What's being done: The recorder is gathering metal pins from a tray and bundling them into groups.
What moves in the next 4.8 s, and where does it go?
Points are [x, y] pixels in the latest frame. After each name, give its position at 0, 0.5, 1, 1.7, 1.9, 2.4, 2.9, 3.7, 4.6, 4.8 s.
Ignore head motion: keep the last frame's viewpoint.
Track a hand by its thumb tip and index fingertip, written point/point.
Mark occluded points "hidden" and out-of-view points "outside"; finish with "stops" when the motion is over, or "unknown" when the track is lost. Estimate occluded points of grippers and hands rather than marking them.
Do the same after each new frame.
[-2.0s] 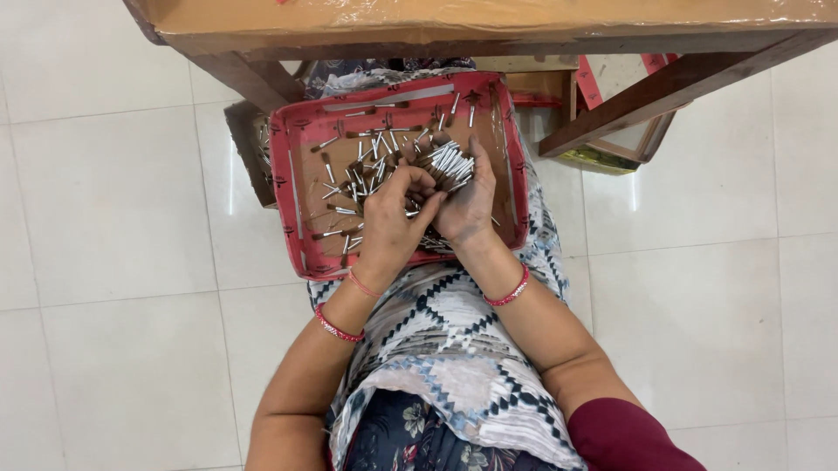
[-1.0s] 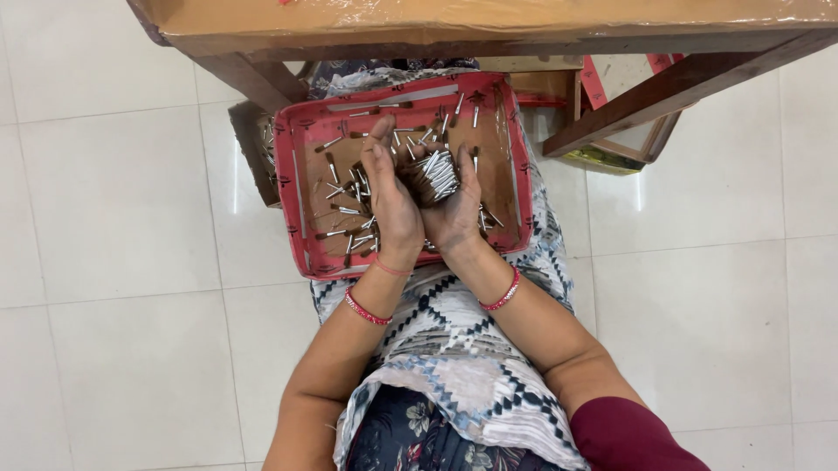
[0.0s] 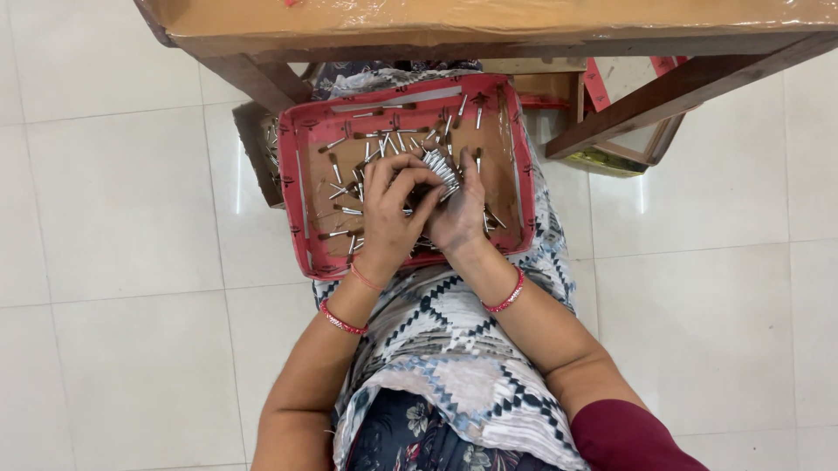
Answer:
left hand: [439, 192]/[432, 179] [391, 151]/[394, 123] [417, 135]/[431, 110] [438, 149]/[439, 115] [453, 155]/[450, 120] [439, 140]/[440, 110] [439, 135]/[440, 101] [428, 131]/[423, 98] [436, 137]/[433, 106] [436, 142]/[436, 111]
right hand: [467, 151]/[430, 148] [451, 154]/[430, 151] [452, 152]/[428, 151] [458, 151]/[431, 133] [458, 151]/[427, 133] [448, 144]/[421, 130] [459, 135]/[431, 118] [452, 128]/[426, 119] [442, 124]/[418, 115] [448, 121]/[424, 108]

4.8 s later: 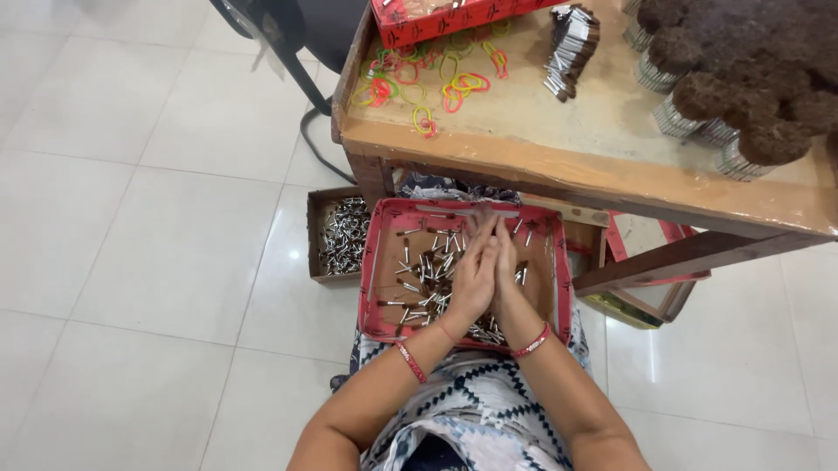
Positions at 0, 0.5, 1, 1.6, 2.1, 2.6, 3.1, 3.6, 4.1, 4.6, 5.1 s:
left hand: [484, 233]/[488, 212] [483, 229]/[487, 208] [485, 230]/[489, 207] [492, 234]/[498, 215] [492, 239]/[494, 215] [493, 239]/[492, 213] [487, 234]/[489, 214] [484, 229]/[486, 207] [486, 229]/[489, 207] [503, 235]/[505, 209] [496, 222]/[508, 212]
right hand: [494, 223]/[474, 211] [489, 227]/[470, 212] [492, 226]/[473, 210] [489, 227]/[470, 209] [493, 227]/[471, 211] [492, 229]/[471, 214] [490, 228]/[467, 213] [490, 227]/[468, 212] [490, 227]/[466, 213] [504, 234]/[482, 213] [516, 241]/[495, 221]

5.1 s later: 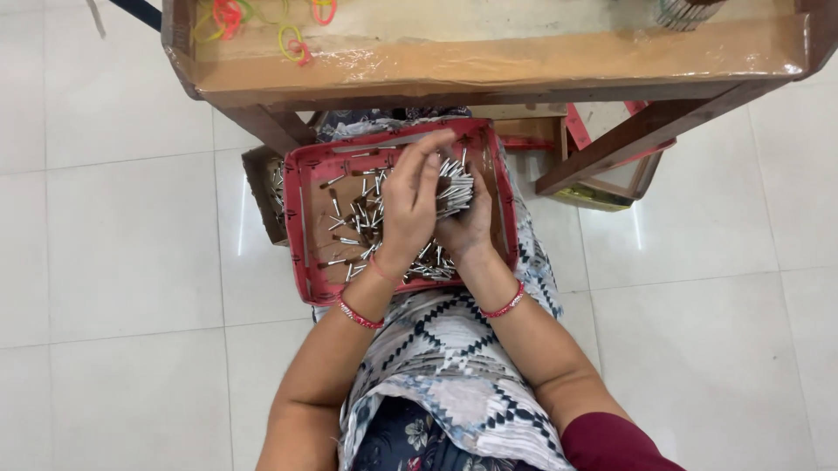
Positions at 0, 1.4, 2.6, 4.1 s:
bundle of metal pins with brown bristle tips: [453, 191] [440, 193] [435, 196] [414, 208]
left hand: [433, 157]/[446, 140] [420, 225]/[413, 214] [405, 221]/[410, 211] [377, 190]/[384, 158]
right hand: [474, 163]/[444, 147] [457, 168]/[438, 158] [454, 167]/[428, 169] [434, 183]/[405, 173]

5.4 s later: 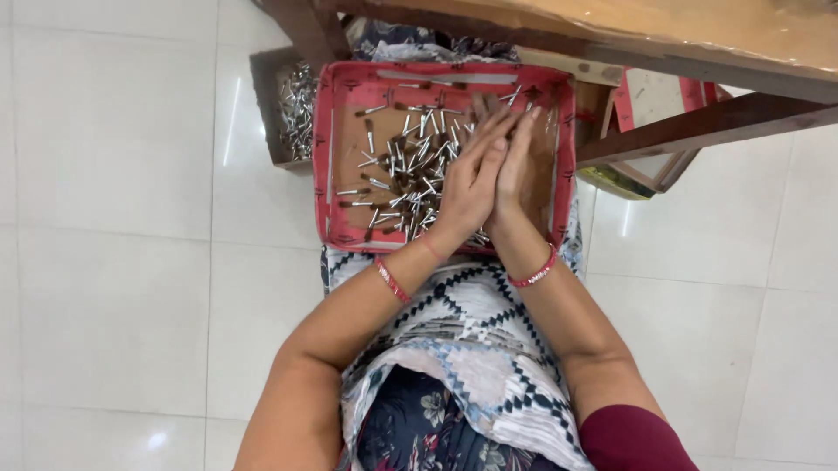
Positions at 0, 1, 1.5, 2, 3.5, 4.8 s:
bundle of metal pins with brown bristle tips: hidden hidden hidden hidden [488, 174] [480, 189]
left hand: [495, 143]/[506, 115] [534, 153]/[544, 118] [525, 140]/[535, 108] [516, 140]/[526, 107] [494, 123]/[507, 98] [467, 168]/[515, 117]
right hand: [522, 126]/[484, 106] [555, 136]/[520, 108] [553, 127]/[515, 100] [554, 124]/[511, 96] [535, 132]/[496, 113] [547, 179]/[491, 136]

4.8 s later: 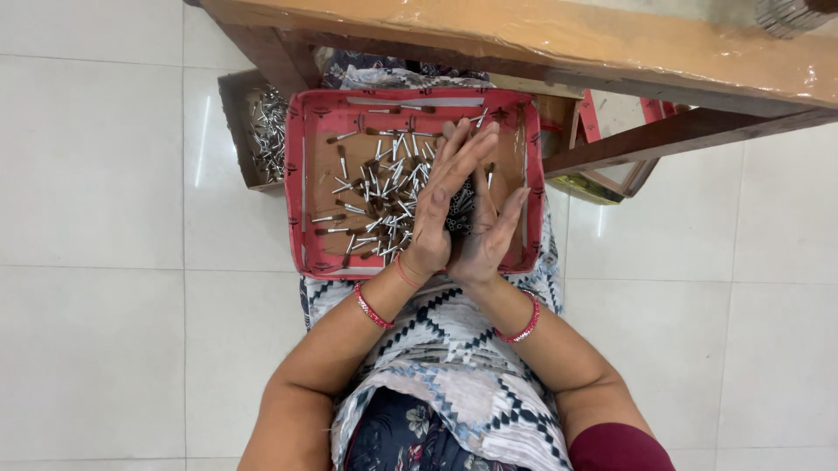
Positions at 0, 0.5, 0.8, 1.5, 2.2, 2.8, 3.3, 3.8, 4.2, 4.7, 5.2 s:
bundle of metal pins with brown bristle tips: [461, 208] [472, 192] [474, 179] hidden hidden hidden hidden hidden [477, 178] [489, 185] hidden
left hand: [447, 192]/[492, 138] [478, 157]/[495, 132] [478, 147]/[499, 129] [491, 155]/[504, 130] [497, 160]/[513, 134] [492, 160]/[502, 130] [497, 168]/[509, 134] [490, 164]/[503, 129] [473, 153]/[480, 118] [486, 162]/[492, 127] [489, 162]/[499, 127]
right hand: [527, 196]/[470, 153] [509, 166]/[478, 139] [520, 146]/[465, 129] [527, 142]/[474, 125] [526, 146]/[475, 128] [519, 148]/[473, 123] [524, 150]/[487, 126] [509, 158]/[502, 131] [514, 158]/[478, 135] [520, 161]/[476, 143] [513, 152]/[477, 132]

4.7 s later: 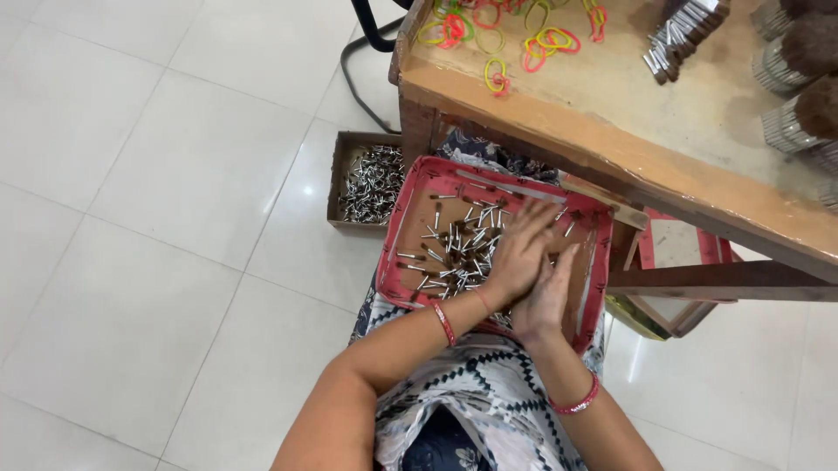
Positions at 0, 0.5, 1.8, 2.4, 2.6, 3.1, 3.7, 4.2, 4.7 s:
bundle of metal pins with brown bristle tips: [550, 263] hidden [522, 257] [530, 260] [529, 262] [537, 265] [540, 267] [533, 268] [579, 246]
left hand: [555, 242]/[565, 216] [558, 243]/[571, 218] [519, 240]/[546, 187] [518, 230]/[534, 195] [518, 228]/[526, 207] [514, 251]/[519, 225] [505, 253]/[515, 197] [492, 259]/[495, 213] [497, 289]/[504, 283]
right hand: [584, 250]/[543, 227] [581, 240]/[547, 218] [522, 264]/[514, 241] [523, 251]/[515, 243] [530, 252]/[521, 244] [525, 257]/[524, 249] [520, 258]/[524, 254] [508, 261]/[511, 257] [571, 236]/[558, 232]

